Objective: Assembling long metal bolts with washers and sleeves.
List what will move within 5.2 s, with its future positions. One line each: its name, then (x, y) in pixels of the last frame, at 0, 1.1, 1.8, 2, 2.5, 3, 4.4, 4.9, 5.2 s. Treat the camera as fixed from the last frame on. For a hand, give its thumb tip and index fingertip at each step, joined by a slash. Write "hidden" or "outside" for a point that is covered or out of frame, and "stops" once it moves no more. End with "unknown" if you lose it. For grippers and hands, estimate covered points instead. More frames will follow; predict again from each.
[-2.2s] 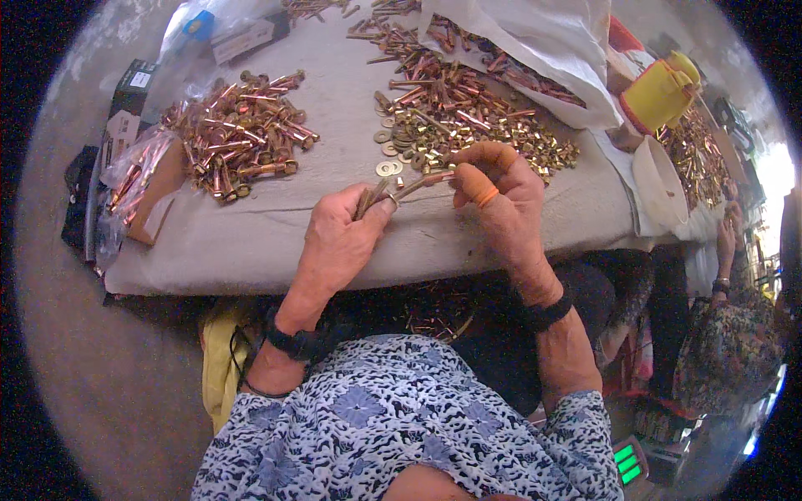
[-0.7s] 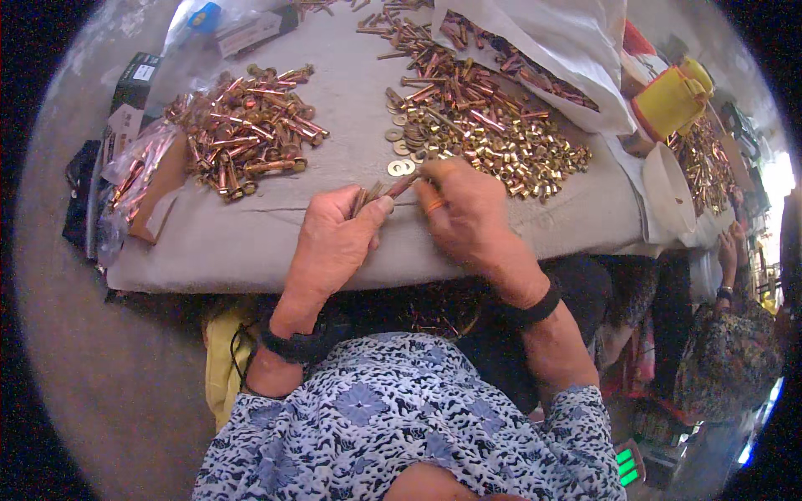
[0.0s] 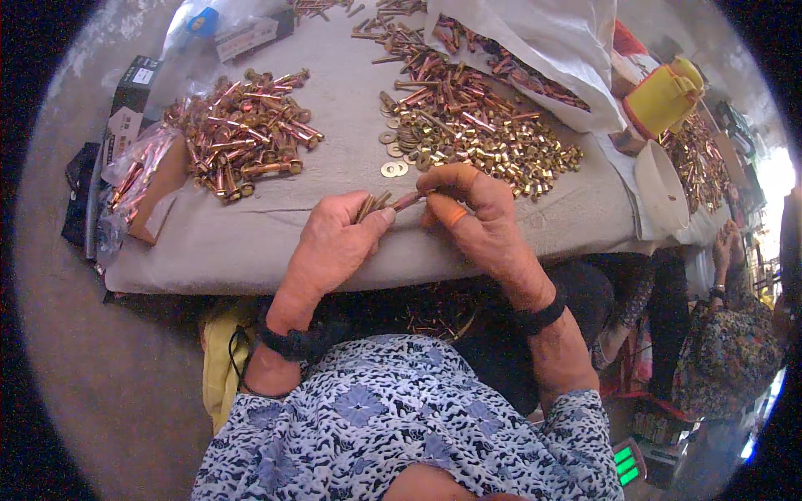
copper-coloured sleeve: (406, 200) (413, 210) (415, 208) (415, 208) (418, 206) (418, 207) (418, 211) hidden hidden
small bunch of long bolts: (372, 205) (379, 210) (379, 210) (379, 208) (381, 209) (377, 210) (378, 215) (346, 198) (326, 187)
left hand: (389, 215)/(375, 235) (394, 221)/(379, 234) (394, 221)/(380, 234) (396, 222)/(383, 236) (396, 222)/(380, 235) (394, 221)/(377, 235) (395, 220)/(382, 233) (217, 123)/(226, 134) (352, 188)/(358, 206)
right hand: (429, 197)/(427, 186) (436, 205)/(432, 195) (439, 199)/(439, 197) (438, 202)/(431, 196) (441, 194)/(438, 194) (445, 202)/(450, 193) (446, 199)/(465, 213) (424, 170)/(417, 146) (408, 191)/(402, 176)

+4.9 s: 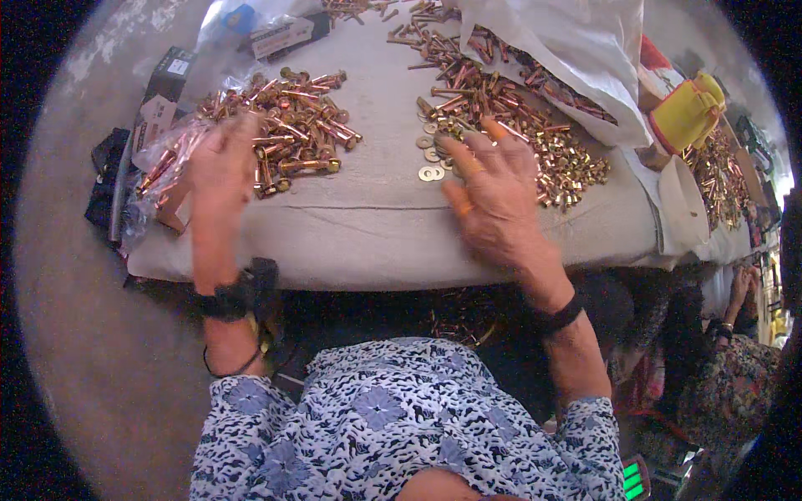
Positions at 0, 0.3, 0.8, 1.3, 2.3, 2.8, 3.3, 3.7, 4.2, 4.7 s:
small bunch of long bolts: (381, 199) (362, 188) (403, 215) (386, 207) (388, 206) hidden hidden hidden hidden hidden
long metal bolt: hidden (394, 185) (436, 208) (430, 194) (438, 190) (439, 199) (454, 224) (447, 207) (454, 208) (457, 211)
flat metal washer: (426, 174) (431, 182) (441, 197) (426, 203) (429, 195) (432, 201) hidden hidden hidden hidden
copper-coloured sleeve: hidden hidden hidden hidden (470, 177) (473, 194) (459, 223) (454, 204) (458, 205) (461, 209)
left hand: (255, 118)/(262, 130) (388, 191)/(393, 208) (425, 212)/(425, 223) (419, 203)/(432, 208) (417, 205)/(420, 213) (419, 208)/(419, 211) (444, 231)/(447, 228) (437, 217)/(438, 231) stops
right hand: (458, 177)/(453, 153) (442, 196)/(436, 181) (451, 200)/(453, 184) (499, 159)/(510, 124) (496, 186)/(493, 175) (495, 195)/(497, 187) (474, 203)/(471, 197) (473, 188)/(475, 179) (491, 202)/(486, 185) (491, 206)/(478, 194)

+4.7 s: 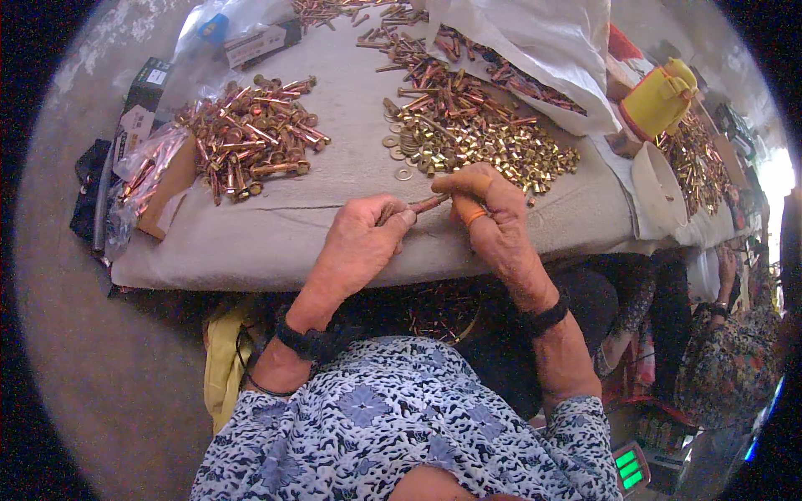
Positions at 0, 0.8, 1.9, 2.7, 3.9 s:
left hand: (410, 213)/(405, 231) (410, 219)/(402, 233) (412, 220)/(407, 225) (415, 222)/(411, 228) (299, 162)/(312, 177)
right hand: (458, 199)/(444, 187) (453, 198)/(453, 196) (460, 203)/(466, 198) (463, 203)/(466, 207) (421, 182)/(415, 155)

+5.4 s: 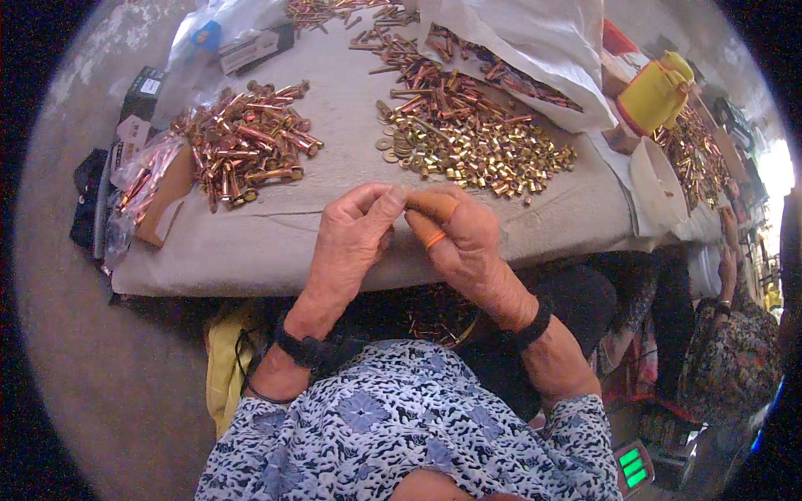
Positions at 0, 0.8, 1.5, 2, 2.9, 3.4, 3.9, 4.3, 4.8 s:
long metal bolt: hidden (386, 218) (393, 227) (398, 200) (404, 173) (414, 182) (398, 196) (406, 200) (416, 205)
flat metal washer: hidden (403, 199) (399, 216) (402, 202) (406, 176) (414, 185) hidden hidden hidden
copper-coloured sleeve: hidden hidden hidden hidden (469, 133) (437, 177) (405, 191) (412, 196) (421, 202)
left hand: (400, 191)/(406, 204) (372, 176)/(396, 198) (386, 205)/(400, 195) (396, 201)/(403, 212) (395, 176)/(409, 190) (405, 194)/(412, 190) (375, 201)/(376, 196) (378, 184)/(389, 186) (403, 215)/(396, 215)
right hand: (415, 217)/(406, 197) (410, 204)/(408, 195) (408, 224)/(398, 199) (470, 132)/(460, 97) (473, 134)/(471, 122) (457, 186)/(443, 164) (439, 206)/(434, 183) (399, 196)/(408, 196) (432, 210)/(430, 197)

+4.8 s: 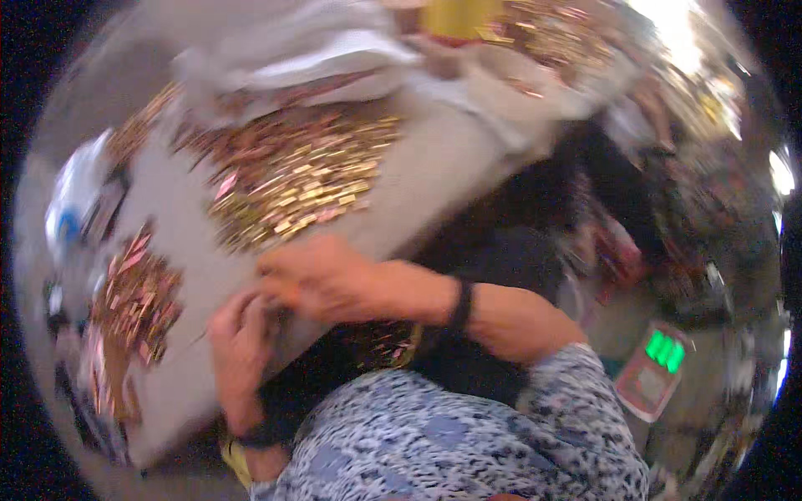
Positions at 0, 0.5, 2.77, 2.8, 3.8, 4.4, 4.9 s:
long metal bolt: (267, 279) (277, 279) (279, 277) (279, 277) (288, 270) (291, 276) (283, 274)
copper-coloured sleeve: (269, 274) (279, 275) (283, 273) (283, 273) (289, 269) (294, 273) (285, 271)
left hand: (259, 298)/(260, 297) (267, 296)/(277, 298) (272, 291)/(278, 300) (273, 293)/(281, 302) (275, 291)/(283, 298) (281, 289)/(289, 297) (273, 292)/(279, 302)
right hand: (269, 286)/(266, 271) (303, 248)/(291, 238) (296, 259)/(288, 252) (295, 260)/(289, 254) (300, 254)/(303, 245) (303, 257)/(311, 254) (297, 248)/(306, 243)

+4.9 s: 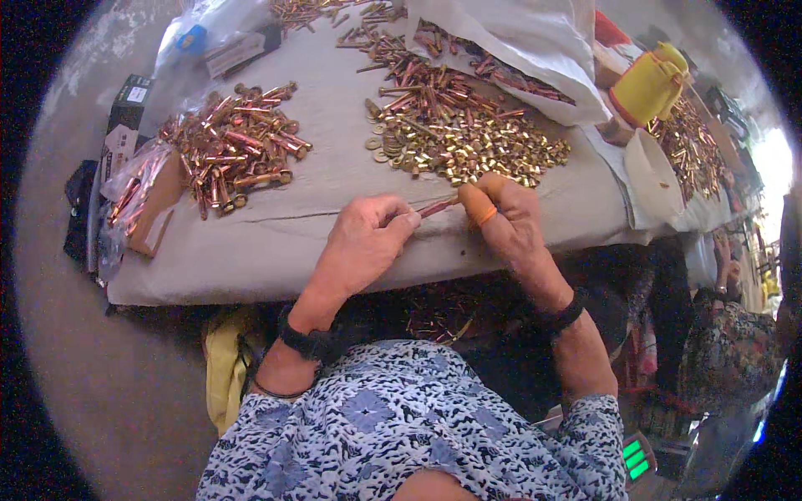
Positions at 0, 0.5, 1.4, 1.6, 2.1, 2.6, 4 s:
left hand: (415, 218)/(406, 230) (415, 218)/(407, 230) (415, 220)/(411, 233) (416, 219)/(412, 232) (419, 219)/(416, 226) (406, 213)/(403, 222) (406, 113)/(394, 104)
right hand: (463, 197)/(466, 197) (464, 195)/(471, 194) (453, 195)/(461, 198) (464, 201)/(471, 200) (458, 209)/(468, 214) (462, 200)/(471, 218) (435, 234)/(459, 234)

